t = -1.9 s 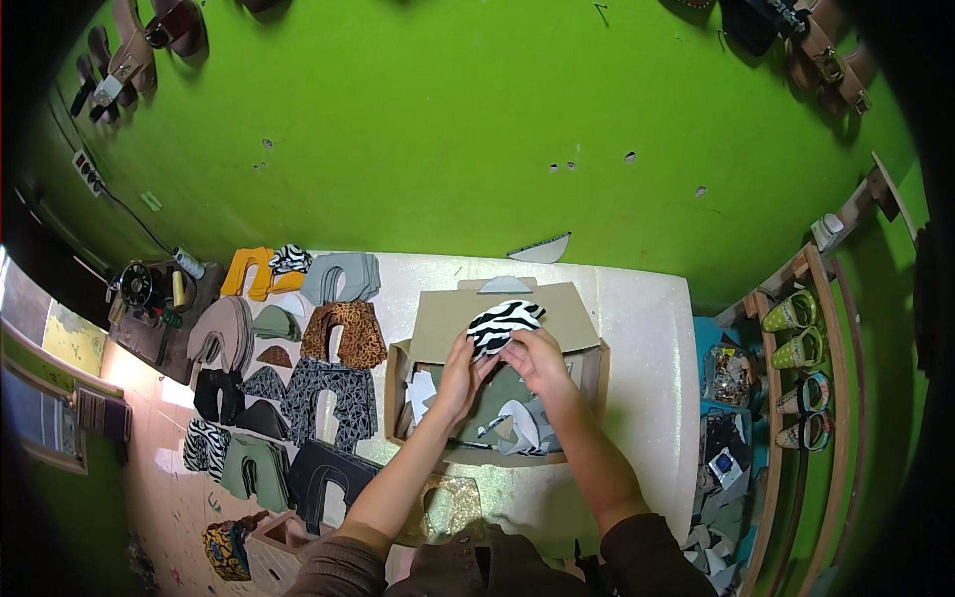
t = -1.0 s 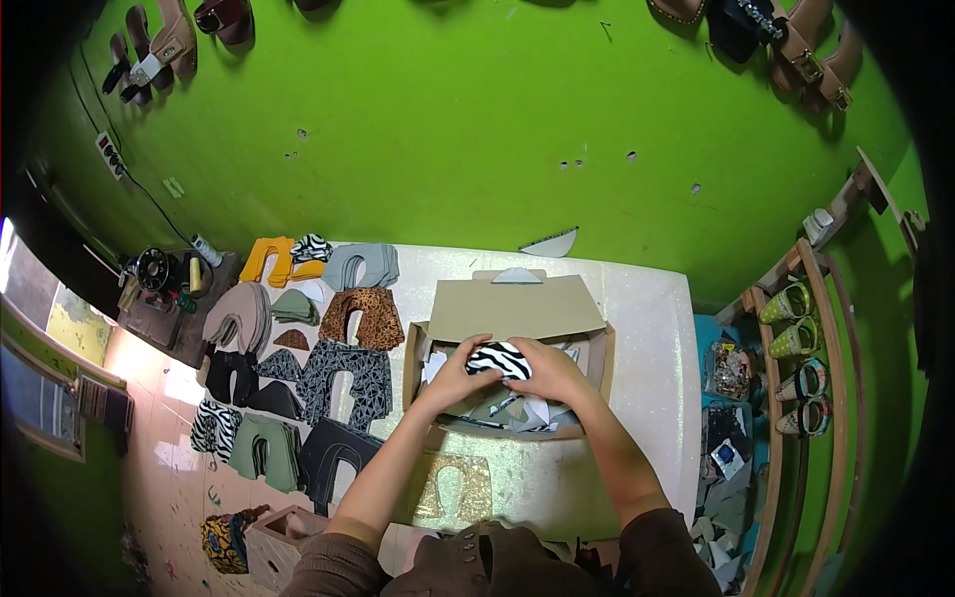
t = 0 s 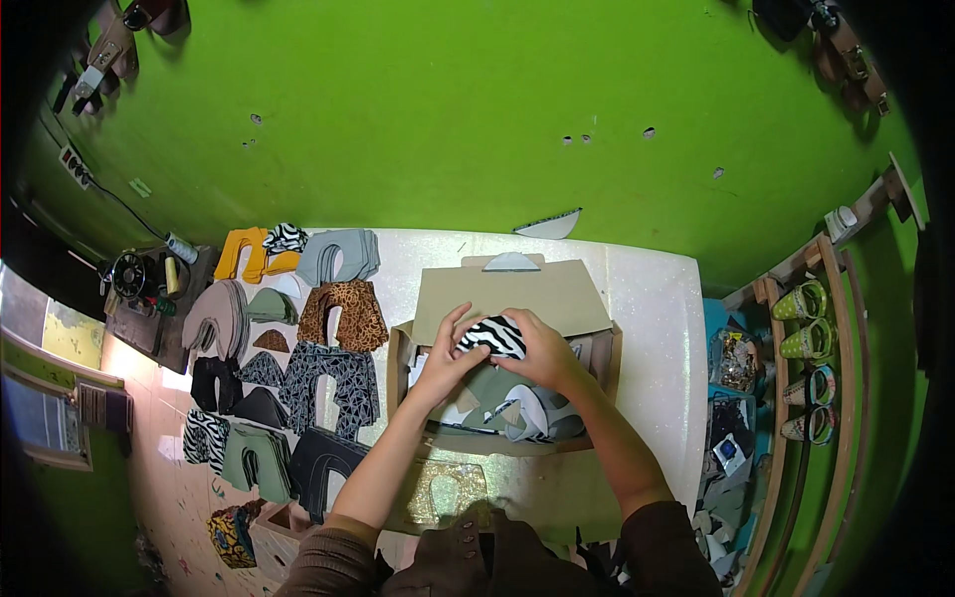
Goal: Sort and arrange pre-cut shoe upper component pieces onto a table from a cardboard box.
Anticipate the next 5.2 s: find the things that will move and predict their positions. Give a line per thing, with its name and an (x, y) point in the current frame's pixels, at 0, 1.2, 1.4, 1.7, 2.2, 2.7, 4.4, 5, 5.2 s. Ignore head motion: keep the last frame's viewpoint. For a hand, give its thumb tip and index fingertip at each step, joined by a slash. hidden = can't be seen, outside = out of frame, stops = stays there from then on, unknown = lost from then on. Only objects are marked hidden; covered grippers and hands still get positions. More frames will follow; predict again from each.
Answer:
stack of zebra-print pieces: (491, 337) (383, 374) (322, 353) (284, 302) (286, 235) stops
single zebra-print piece with pale backing: (510, 263) (510, 263) (510, 263) (510, 263) (510, 263) (510, 263) (503, 269) (494, 318) (479, 304)
left hand: (485, 350)/(473, 309) (378, 371)/(378, 354) (318, 349)/(319, 335) (274, 309)/(276, 295) (276, 246)/(273, 234) (275, 252)/(271, 237) (486, 292)/(483, 279) (489, 328)/(495, 319) (480, 319)/(484, 301)
right hand: (498, 360)/(506, 312) (397, 396)/(395, 348) (338, 380)/(336, 329) (308, 313)/(310, 294) (305, 236)/(308, 224) (299, 245)/(301, 226) (511, 278)/(518, 257) (537, 310)/(532, 294) (543, 301)/(541, 289)

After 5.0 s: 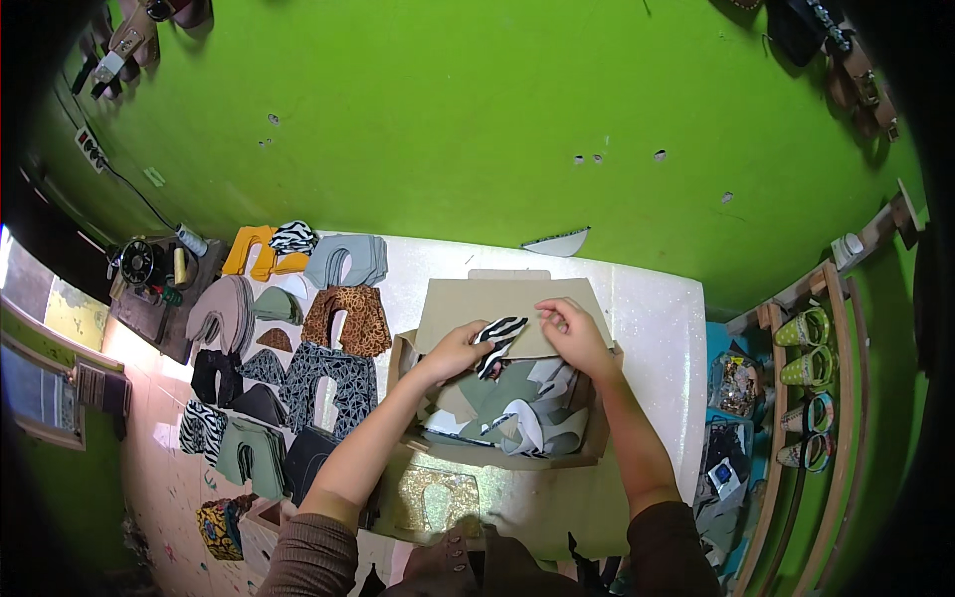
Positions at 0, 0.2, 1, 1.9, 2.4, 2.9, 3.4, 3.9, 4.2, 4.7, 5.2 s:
single zebra-print piece with pale backing: (500, 333) (486, 318) (491, 297) (469, 390) (401, 403) (290, 404) (237, 361) (247, 364) (254, 374) (272, 262) (307, 236)
black and grey web-patterned piece with pale backing: (560, 243) (560, 243) (543, 249) (519, 388) (451, 404) (324, 408) (284, 360) (287, 365) (266, 364) stops
left hand: (494, 342)/(501, 334) (486, 332)/(491, 315) (489, 307)/(493, 297) (486, 404)/(487, 384) (406, 405)/(410, 390) (290, 407)/(296, 393) (226, 364)/(231, 354) (236, 366)/(243, 353) (252, 374)/(259, 362) (264, 274)/(264, 255) (292, 252)/(299, 233)
right hand: (543, 327)/(538, 311) (549, 319)/(548, 306) (568, 259)/(556, 243) (529, 408)/(533, 372) (477, 423)/(481, 389) (346, 428)/(348, 407) (303, 371)/(304, 356) (301, 374)/(303, 359) (262, 377)/(270, 362) (289, 274)/(287, 263) (324, 248)/(320, 233)

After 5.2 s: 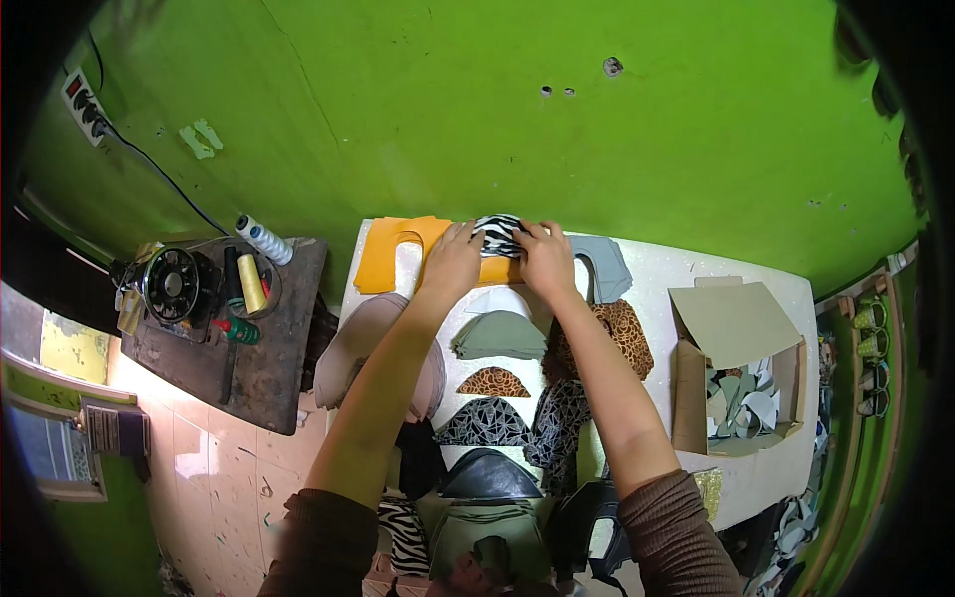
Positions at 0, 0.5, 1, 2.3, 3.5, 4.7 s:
left hand: (473, 255)/(481, 229) (517, 347)/(524, 316) (605, 406)/(605, 381) (713, 417)/(711, 406) (725, 405)/(719, 392) (724, 398)/(718, 383)
right hand: (530, 252)/(519, 230) (555, 354)/(539, 326) (639, 404)/(625, 382) (712, 401)/(714, 372) (735, 416)/(730, 401) (745, 423)/(746, 413)

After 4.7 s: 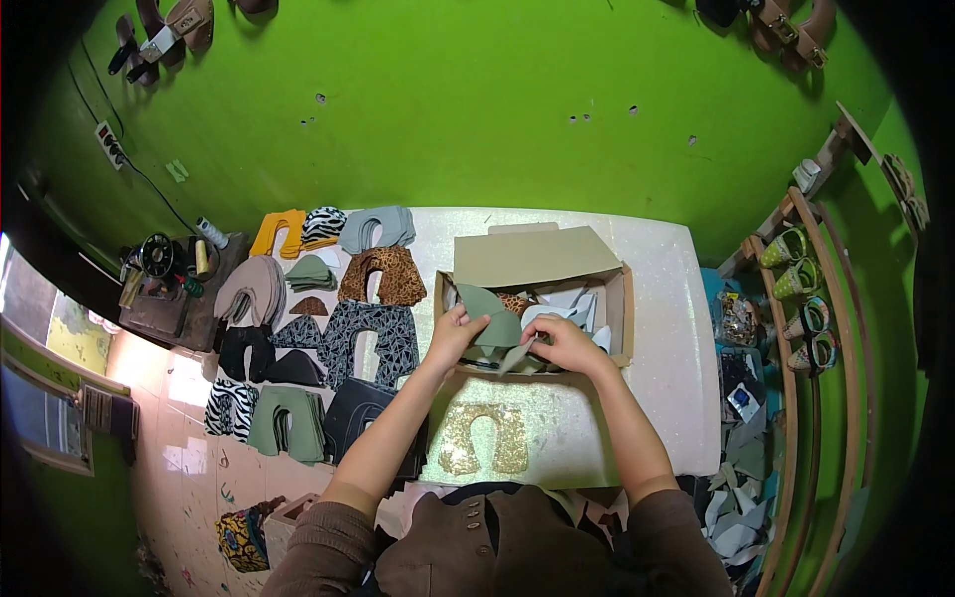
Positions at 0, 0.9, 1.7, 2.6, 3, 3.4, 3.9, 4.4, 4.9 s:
bunch of sage green pieces: (491, 319) (512, 321) (503, 322) (453, 330) (352, 304) (316, 272) (315, 268) (319, 276) (309, 270)
left hand: (488, 318)/(489, 307) (501, 322)/(512, 320) (486, 315)/(502, 312) (446, 323)/(453, 321) (336, 305)/(338, 303) (307, 275)/(301, 274) (317, 280)/(313, 258) (325, 301)/(317, 265) (325, 309)/(323, 284)
right hand: (528, 348)/(528, 338) (527, 312)/(526, 301) (523, 313)/(521, 314) (460, 348)/(461, 326) (371, 301)/(370, 288) (336, 266)/(336, 261) (322, 274)/(321, 258) (325, 290)/(323, 263) (340, 303)/(335, 288)

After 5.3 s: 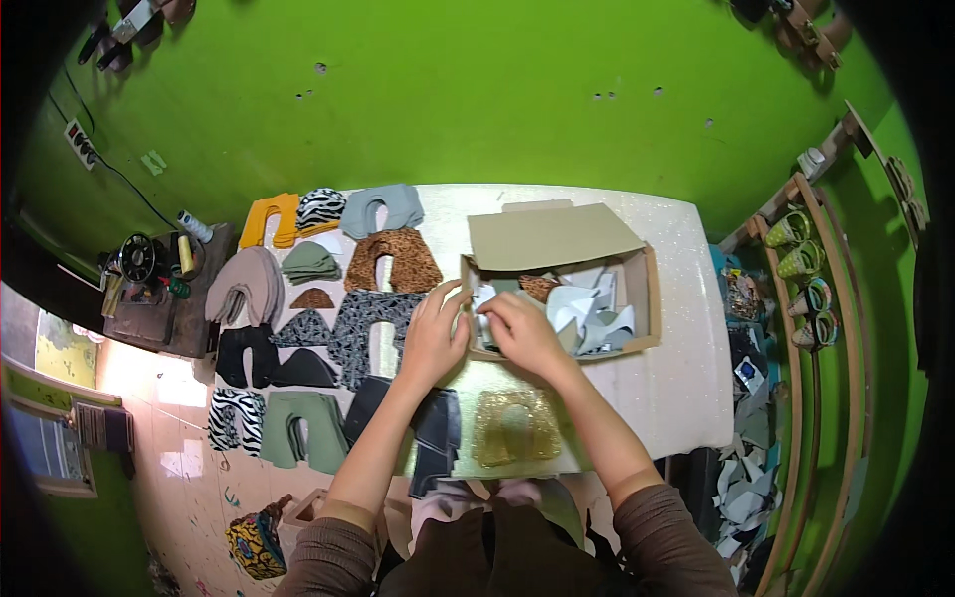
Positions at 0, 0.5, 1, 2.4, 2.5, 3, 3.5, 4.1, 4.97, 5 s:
brown leopard-print pieces: (537, 287) (537, 287) (537, 287) hidden hidden (538, 295) (530, 297) (557, 285) stops
left hand: (462, 317)/(466, 293) (504, 317)/(510, 303) (477, 311)/(481, 292) (533, 307)/(536, 299) (533, 311)/(535, 305) (517, 308)/(516, 304) (514, 309)/(513, 306) (543, 303)/(539, 289) stops
right hand: (495, 317)/(488, 311) (529, 312)/(517, 310) (509, 331)/(496, 313) (541, 312)/(529, 303) (544, 314)/(535, 307) (559, 308)/(562, 297) (538, 305)/(541, 287) (562, 309)/(547, 270) (563, 316)/(555, 290) (564, 315)/(555, 291)

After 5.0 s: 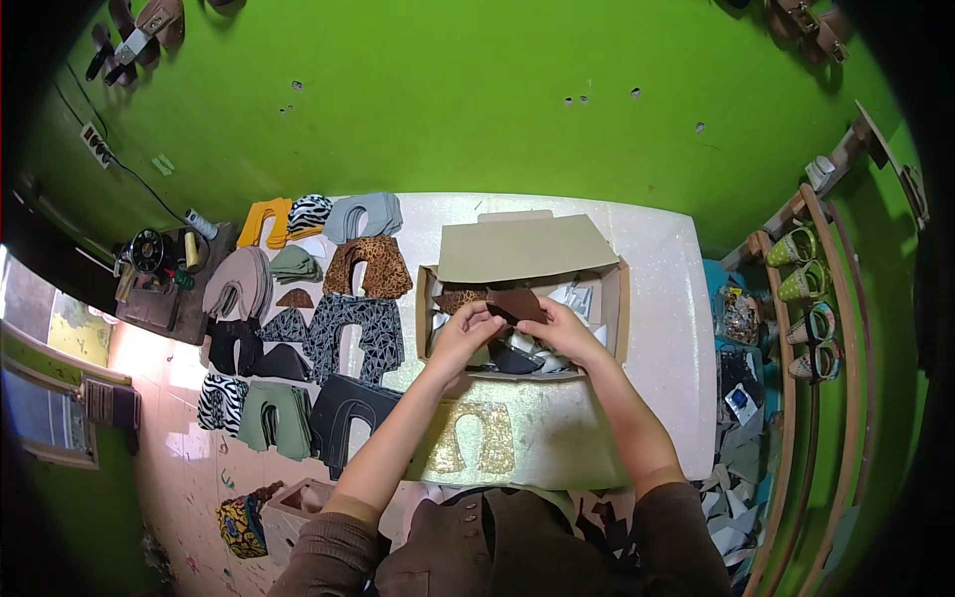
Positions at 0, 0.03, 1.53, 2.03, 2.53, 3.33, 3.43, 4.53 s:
brown leopard-print pieces: (515, 306) (515, 303) (478, 330) (361, 326) (305, 305) (289, 295) (289, 295) (293, 302)
left hand: (496, 317)/(499, 308) (494, 315)/(498, 306) (476, 331)/(474, 312) (368, 325)/(364, 317) (310, 313)/(307, 314) (295, 313)/(297, 302) (294, 316)/(299, 304) (462, 333)/(466, 323)
right hand: (518, 331)/(515, 302) (518, 329)/(514, 304) (490, 345)/(491, 318) (391, 336)/(392, 314) (327, 309)/(333, 301) (317, 308)/(317, 301) (316, 308)/(318, 305) (570, 323)/(560, 317)

